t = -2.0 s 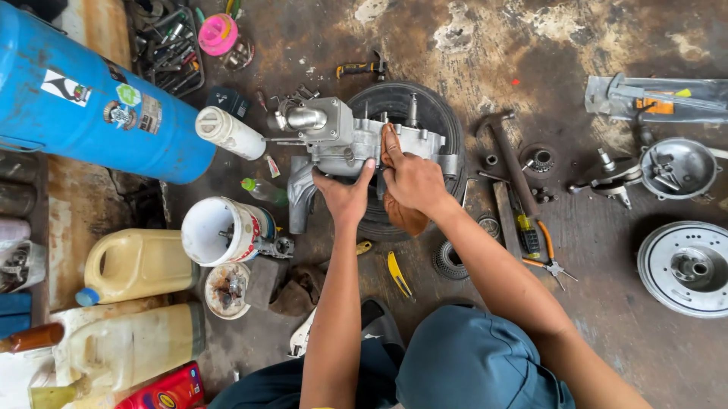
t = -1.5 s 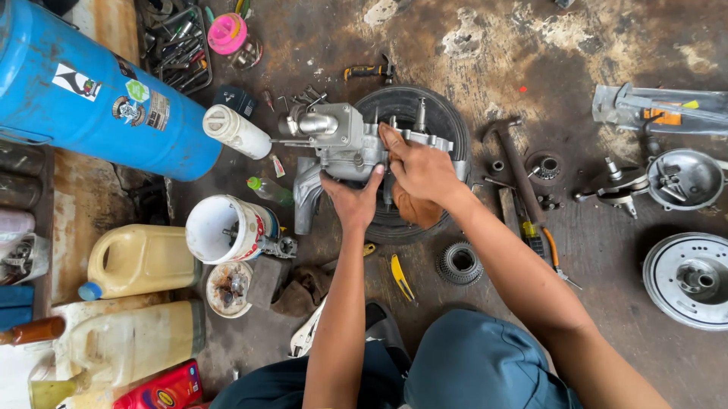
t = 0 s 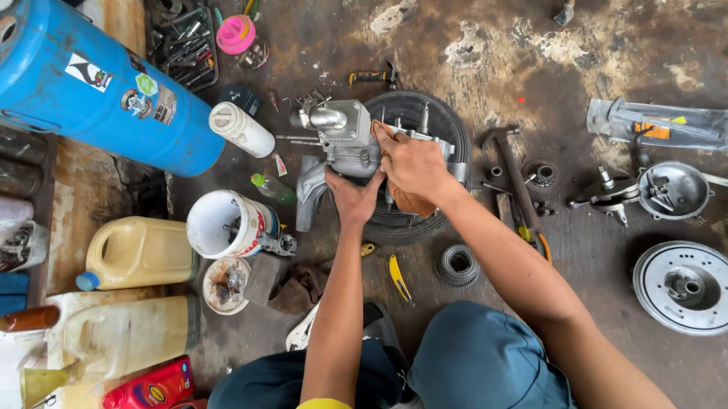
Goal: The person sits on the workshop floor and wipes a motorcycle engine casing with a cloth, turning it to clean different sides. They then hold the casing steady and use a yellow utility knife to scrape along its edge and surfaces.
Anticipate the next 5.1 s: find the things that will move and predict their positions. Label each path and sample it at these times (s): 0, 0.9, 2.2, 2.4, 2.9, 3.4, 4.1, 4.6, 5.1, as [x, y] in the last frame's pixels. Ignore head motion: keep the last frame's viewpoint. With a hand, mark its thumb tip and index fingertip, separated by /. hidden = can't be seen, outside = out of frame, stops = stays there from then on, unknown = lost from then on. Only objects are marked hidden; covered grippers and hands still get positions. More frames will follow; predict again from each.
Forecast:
silver engine casing: [373, 148] [374, 145] [369, 154] [374, 156] [372, 151] [397, 149] stops
orange-brown cloth: [409, 195] [430, 227] [450, 206] [445, 213] [430, 190] [461, 158] [457, 179] [509, 209] [478, 202]
left hand: [382, 171]/[327, 166] [356, 172]/[328, 163] [277, 155]/[287, 160] [306, 142]/[325, 149] [313, 130]/[330, 139] [346, 158]/[348, 173] [338, 162]/[348, 166] [407, 198]/[414, 204] [467, 196]/[478, 213]
right hand: [386, 161]/[377, 129] [427, 198]/[413, 161] [454, 175]/[478, 159] [452, 176]/[475, 172] [446, 160]/[460, 165] [468, 128]/[479, 130] [486, 150]/[495, 133] [526, 198]/[527, 177] [514, 202]/[517, 192]

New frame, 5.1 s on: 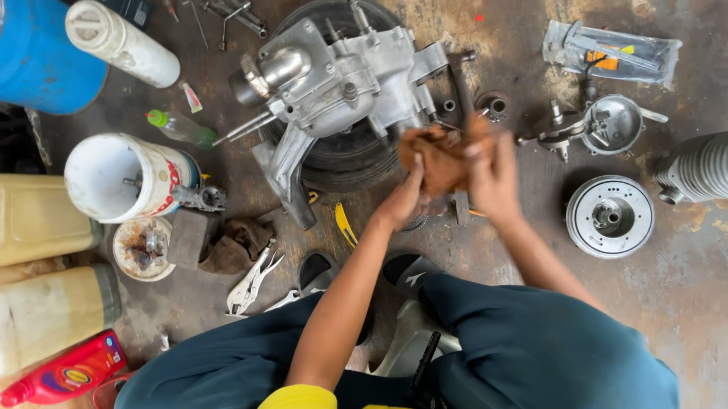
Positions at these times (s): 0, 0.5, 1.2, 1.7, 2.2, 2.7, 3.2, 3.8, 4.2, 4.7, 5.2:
orange-brown cloth: [439, 157] [434, 173] [543, 159] [540, 168] stops
small dark piece of sandpaper: hidden hidden hidden hidden hidden [442, 96] [422, 78] [423, 76] [423, 78] [417, 84] [418, 77]
left hand: [421, 145]/[430, 160] [409, 150]/[416, 162] [405, 155]/[410, 164] [409, 156]/[409, 161] [417, 161]/[418, 162] [379, 139]/[367, 143] [379, 125]/[363, 138] stops
right hand: [471, 148]/[474, 137] [432, 192]/[444, 167] [525, 189]/[542, 167] [467, 154]/[462, 128] [464, 144]/[475, 135] [434, 105]/[441, 93] [412, 81]/[413, 85] [412, 83]/[414, 86] [406, 86]/[413, 87] stops

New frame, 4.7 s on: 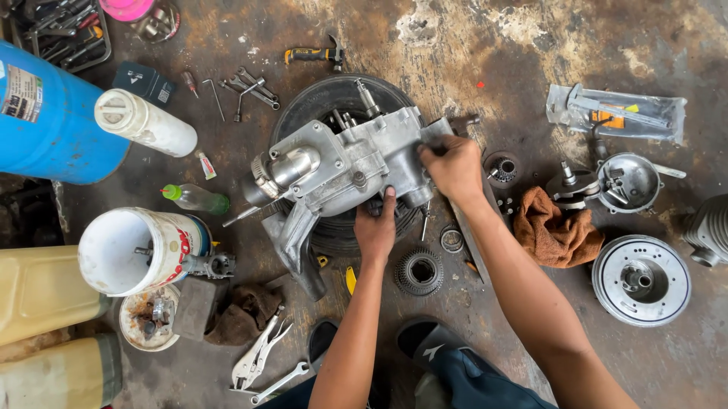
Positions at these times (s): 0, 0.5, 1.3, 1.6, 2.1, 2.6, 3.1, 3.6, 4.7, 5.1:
small dark piece of sandpaper: [431, 148] [432, 142] [431, 148] [440, 153] [427, 168] [443, 152] [423, 153] [431, 145] [427, 151] [432, 131]
right hand: [421, 148]/[427, 149] [419, 149]/[428, 150] [421, 149]/[426, 146] [436, 172]/[434, 165] [437, 184]/[419, 166] [437, 152]/[437, 143] [424, 166]/[420, 144] [423, 162]/[419, 142] [418, 164]/[420, 138] [422, 152]/[423, 127]

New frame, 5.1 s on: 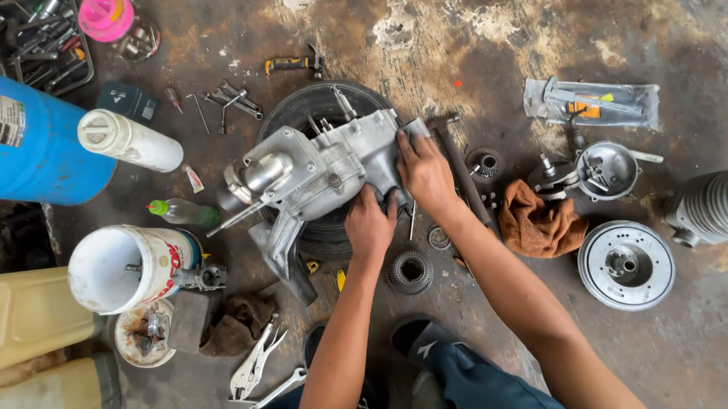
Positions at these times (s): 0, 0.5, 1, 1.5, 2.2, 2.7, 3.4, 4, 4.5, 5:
small dark piece of sandpaper: [405, 136] [410, 150] [401, 128] [405, 145] [396, 155] [394, 148] [392, 150] [400, 144] [398, 141] [398, 137]
right hand: [398, 158]/[396, 134] [405, 164]/[402, 140] [400, 154]/[394, 132] [406, 156]/[395, 137] [400, 166]/[395, 149] [401, 165]/[392, 145] [401, 164]/[391, 147] [402, 158]/[395, 137] [401, 154]/[393, 133] [398, 154]/[389, 135]

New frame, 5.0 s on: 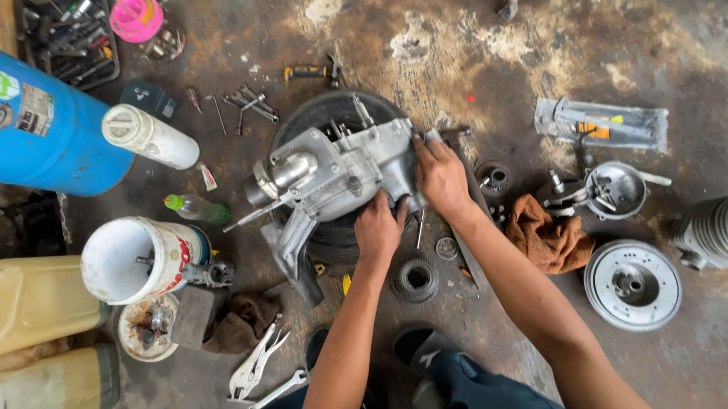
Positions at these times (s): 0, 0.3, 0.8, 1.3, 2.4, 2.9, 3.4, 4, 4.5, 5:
silver engine casing: [348, 175] [344, 170] [344, 164] [346, 168] [347, 166] [347, 171] [344, 165] [333, 175] [323, 174] [331, 149]
small dark piece of sandpaper: [419, 140] [414, 137] [409, 149] [415, 133] [416, 133] [418, 150] [408, 149] [467, 181] [468, 200] [434, 242]
left hand: [405, 200]/[388, 205] [407, 203]/[385, 206] [406, 196]/[385, 200] [403, 195]/[385, 199] [406, 196]/[385, 197] [403, 193]/[382, 196] [403, 194]/[383, 199] [412, 189]/[402, 174] [407, 205]/[381, 178] [386, 254]/[374, 247]
right hand: [417, 157]/[409, 138] [418, 164]/[410, 146] [417, 167]/[410, 149] [416, 154]/[408, 135] [417, 154]/[408, 136] [419, 165]/[410, 144] [414, 167]/[405, 149] [464, 192]/[456, 181] [471, 207]/[461, 197] [433, 231]/[431, 222]

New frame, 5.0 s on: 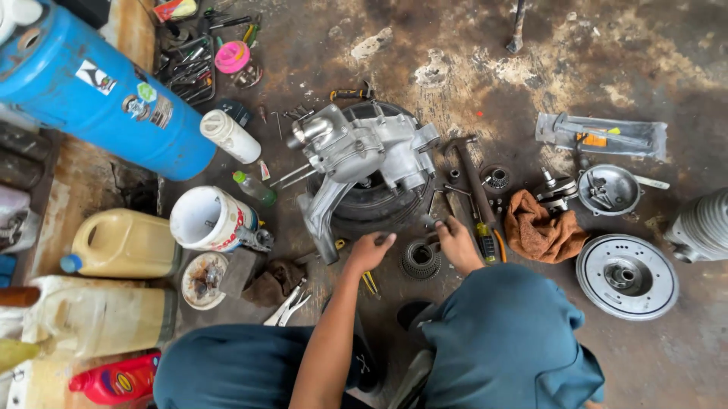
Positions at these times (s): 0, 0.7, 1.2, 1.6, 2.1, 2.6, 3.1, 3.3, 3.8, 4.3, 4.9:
silver engine casing: [359, 153] [359, 153] [354, 153] [348, 153] [345, 151] [337, 167] [335, 163] [338, 161] [337, 166] [342, 164] [341, 169]
small dark piece of sandpaper: [436, 233] [419, 226] hidden hidden hidden hidden hidden hidden hidden hidden hidden
left hand: [393, 240]/[386, 238] [415, 232]/[411, 230] [317, 225]/[287, 234] [322, 235]/[301, 236] [344, 241]/[321, 250] [352, 249]/[357, 259] [331, 233]/[314, 253] [340, 217]/[318, 218] [331, 203]/[308, 189] [311, 167]/[294, 153] [310, 169]/[293, 157]
right hand: [434, 221]/[435, 218] [424, 231]/[426, 225] [406, 188]/[411, 177] [373, 178]/[374, 168] [376, 150]/[382, 135] [356, 151]/[357, 136] [347, 139]/[353, 131] [348, 136]/[351, 129] [331, 163]/[324, 155] [330, 186]/[331, 162] [333, 184]/[331, 159]

